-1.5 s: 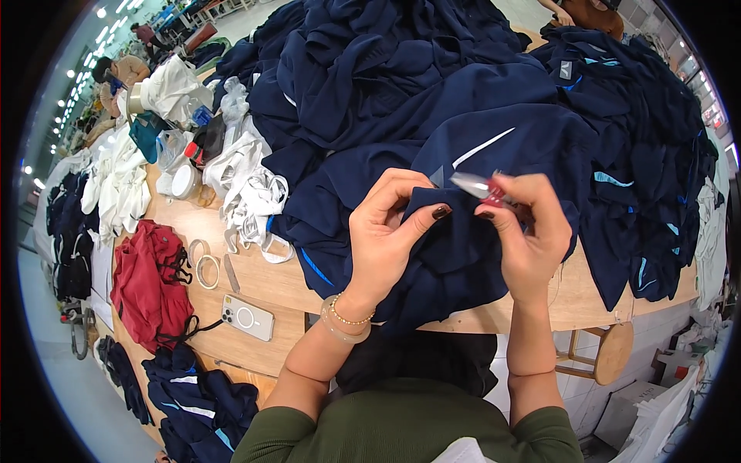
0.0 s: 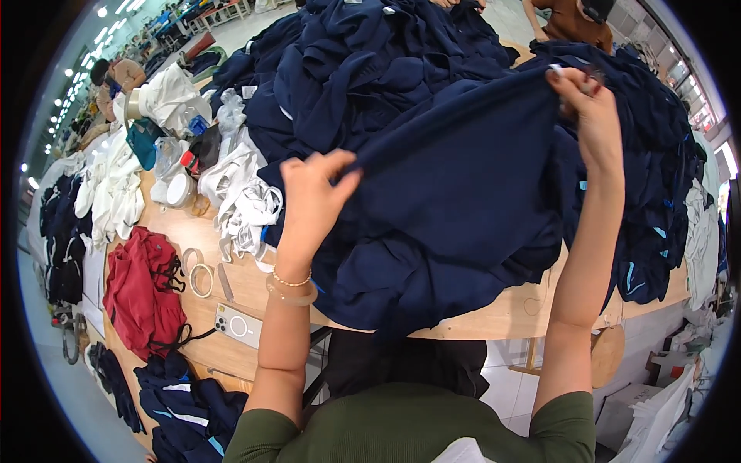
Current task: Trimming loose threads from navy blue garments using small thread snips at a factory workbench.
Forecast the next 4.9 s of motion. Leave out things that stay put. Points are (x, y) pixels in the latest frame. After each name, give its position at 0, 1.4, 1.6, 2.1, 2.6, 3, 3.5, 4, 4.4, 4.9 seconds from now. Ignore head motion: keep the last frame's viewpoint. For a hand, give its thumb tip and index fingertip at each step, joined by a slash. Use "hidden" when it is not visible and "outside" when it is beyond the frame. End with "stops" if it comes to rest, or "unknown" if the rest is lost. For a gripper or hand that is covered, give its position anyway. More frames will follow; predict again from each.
red-handled thread snips: (579, 76) (578, 262) (570, 254) (494, 258) (487, 252) (543, 237) (506, 246) (509, 239) (498, 253) (490, 244)
navy shorts with white stripes: (457, 191) (470, 222) (471, 219) (481, 215) (483, 212) (484, 219) (482, 215) stops
left hand: (358, 183)/(354, 168) (375, 203)/(389, 200) (392, 208)/(401, 201) (416, 215)/(431, 206) (411, 211)/(434, 205) (420, 209)/(435, 206) (419, 202)/(431, 204) (423, 207)/(439, 202) (417, 207)/(435, 204) (420, 206)/(439, 213)
right hand: (557, 80)/(552, 84) (560, 247)/(561, 256) (557, 243)/(558, 251) (490, 268)/(487, 265) (481, 260)/(479, 260) (530, 239)/(521, 224) (493, 252)/(509, 233) (489, 247)/(511, 226) (480, 258)/(505, 240) (475, 247)/(500, 233)

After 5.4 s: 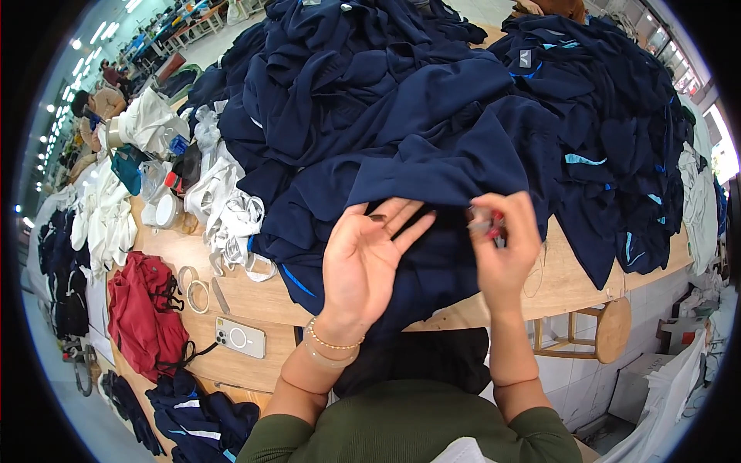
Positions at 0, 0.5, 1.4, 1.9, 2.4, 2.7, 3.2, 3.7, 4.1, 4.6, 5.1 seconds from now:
red-handled thread snips: (492, 225) (525, 152) (514, 160) (490, 190) (486, 192) (494, 191) (484, 187) (479, 182) (511, 191) (471, 211) (490, 148)
navy shorts with white stripes: (452, 197) (461, 213) (453, 209) (452, 212) (451, 212) (450, 212) (450, 214) (451, 212) (437, 207) stops
left hand: (377, 215)/(399, 187) (442, 196)/(429, 153) (410, 183)/(433, 187) (410, 188)/(433, 190) (407, 187)/(434, 187) (406, 185)/(434, 186) (413, 189)/(443, 190) (416, 189)/(443, 195) (385, 168)/(416, 172) (368, 154)/(408, 157) (400, 169)/(384, 144)
right hand: (470, 225)/(480, 201) (500, 162)/(491, 155) (505, 162)/(507, 153) (477, 203)/(493, 175) (476, 204)/(492, 176) (479, 206)/(497, 177) (480, 205)/(492, 172) (475, 200)/(482, 171) (529, 191)/(488, 199) (447, 201)/(443, 189) (458, 144)/(460, 153)

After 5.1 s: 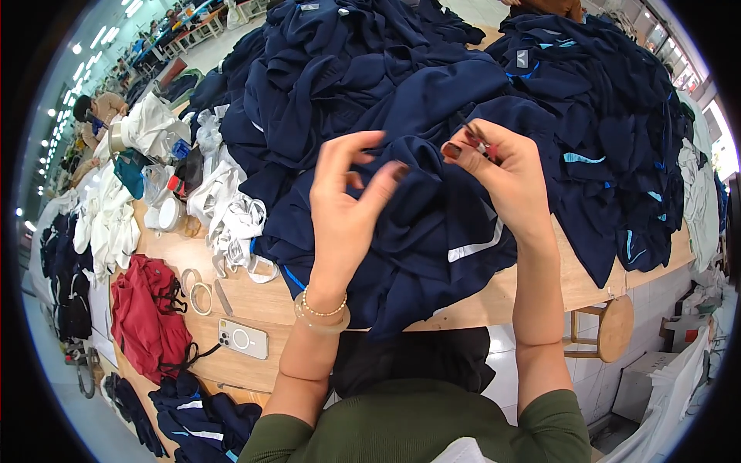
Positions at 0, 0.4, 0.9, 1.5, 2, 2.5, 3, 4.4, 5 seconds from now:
red-handled thread snips: (484, 146) (440, 145) (447, 183) (419, 199) (501, 172) (524, 257) (576, 204) hidden (618, 74)
navy shorts with white stripes: (438, 208) (429, 219) (415, 226) (411, 229) (423, 220) (436, 216) (440, 214) (520, 73) (425, 165)
left hand: (395, 169)/(380, 145) (400, 185)/(404, 180) (378, 176)/(389, 174) (364, 163)/(375, 162) (279, 157)/(271, 142) (352, 209)/(354, 201) (306, 152)/(315, 145) unknown
right hand: (452, 143)/(454, 152) (429, 150)/(433, 145) (445, 189)/(459, 180) (412, 207)/(434, 193) (476, 183)/(485, 169) (506, 253)/(509, 246) (552, 197)/(544, 200) unknown

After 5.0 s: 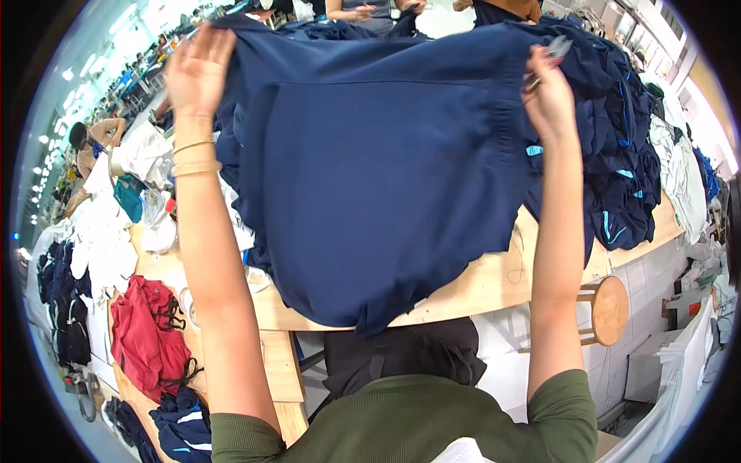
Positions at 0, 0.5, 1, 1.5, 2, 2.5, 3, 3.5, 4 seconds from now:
red-handled thread snips: (546, 60) (486, 198) (559, 142) (488, 156) (498, 154) (497, 155) (447, 173) (404, 191) (399, 193)
navy shorts with white stripes: (376, 168) (372, 180) (365, 193) (385, 206) (377, 217) (378, 214) (361, 213) (356, 219) (357, 219)
left hand: (182, 41)/(208, 26) (291, 251)/(286, 251) (189, 200)/(193, 197) (378, 210)/(380, 198) (326, 201)/(329, 188) (389, 205)/(389, 201) (372, 200)/(371, 201) stops
right hand: (537, 54)/(526, 50) (467, 197)/(467, 202) (527, 144)/(521, 147) (466, 156)/(468, 168) (477, 155)/(477, 163) (482, 156)/(479, 163) (450, 187)/(455, 169) (415, 198)/(417, 181) (411, 197)/(413, 184)

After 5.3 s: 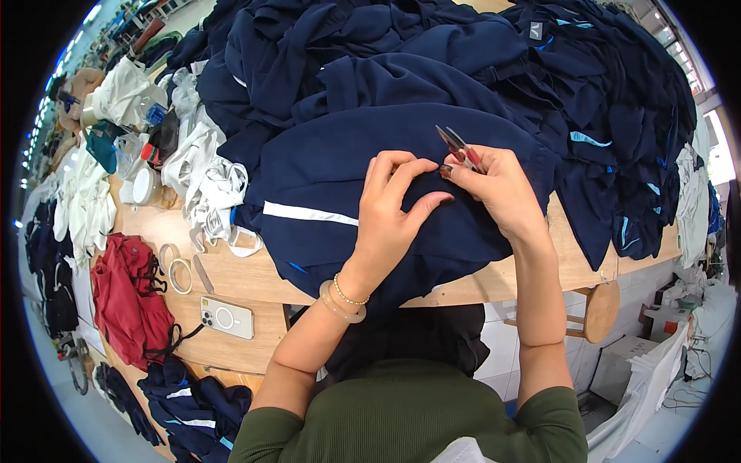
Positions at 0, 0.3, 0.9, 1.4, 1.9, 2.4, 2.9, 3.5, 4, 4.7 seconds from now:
red-handled thread snips: (463, 153) (454, 159) (487, 185) (480, 194) (471, 170) (495, 141) (511, 174) (511, 183) (483, 156) (499, 190)
navy shorts with white stripes: (405, 191) (408, 192) (404, 194) (406, 195) (399, 190) (385, 181) (364, 185) (363, 190) (412, 202) (421, 204)
left hand: (441, 195)/(429, 167) (423, 180)/(424, 174) (429, 198)/(427, 181) (426, 194)/(420, 182) (430, 197)/(424, 174) (440, 180)/(435, 167) (453, 179)/(443, 169) (456, 200)/(456, 183) (448, 190)/(451, 162) (438, 189)/(441, 178)
right hand: (450, 169)/(445, 176) (442, 168)/(446, 162) (486, 193)/(492, 183) (478, 202)/(484, 191) (468, 173)/(465, 158) (485, 143)/(484, 134) (492, 167)/(498, 171) (493, 185)/(493, 183) (461, 167)/(461, 170) (494, 196)/(500, 187)

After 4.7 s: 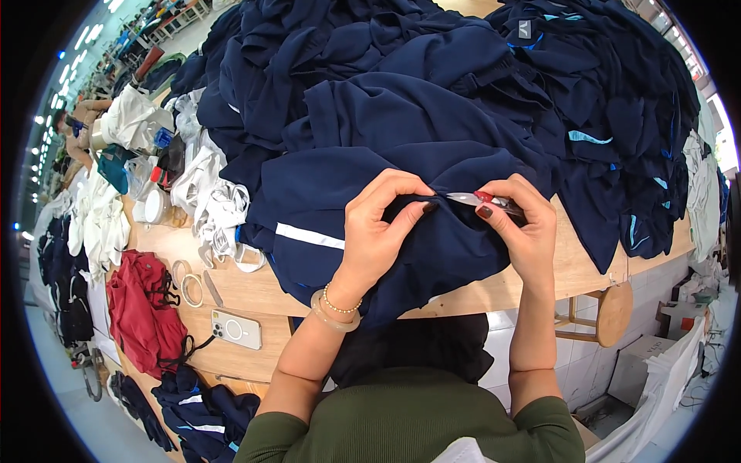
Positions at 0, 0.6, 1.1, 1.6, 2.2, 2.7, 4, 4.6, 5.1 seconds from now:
red-handled thread snips: (483, 200) (475, 206) (496, 202) (483, 207) (474, 203) (479, 224) (493, 200) (498, 171) (479, 180)
left hand: (422, 203)/(423, 193) (420, 207)/(423, 194) (422, 205)/(426, 191) (426, 200)/(425, 189) (427, 202)/(427, 190) (426, 198)/(427, 185) (398, 172)/(399, 167) (426, 188)/(435, 179) (423, 186)/(436, 178)
right hand: (477, 208)/(484, 197) (470, 216)/(480, 200) (462, 228)/(480, 196) (479, 209)/(485, 208) (468, 209)/(480, 201) (459, 235)/(470, 215) (476, 208)/(476, 204) (482, 185)/(490, 174) (473, 191)/(484, 182)

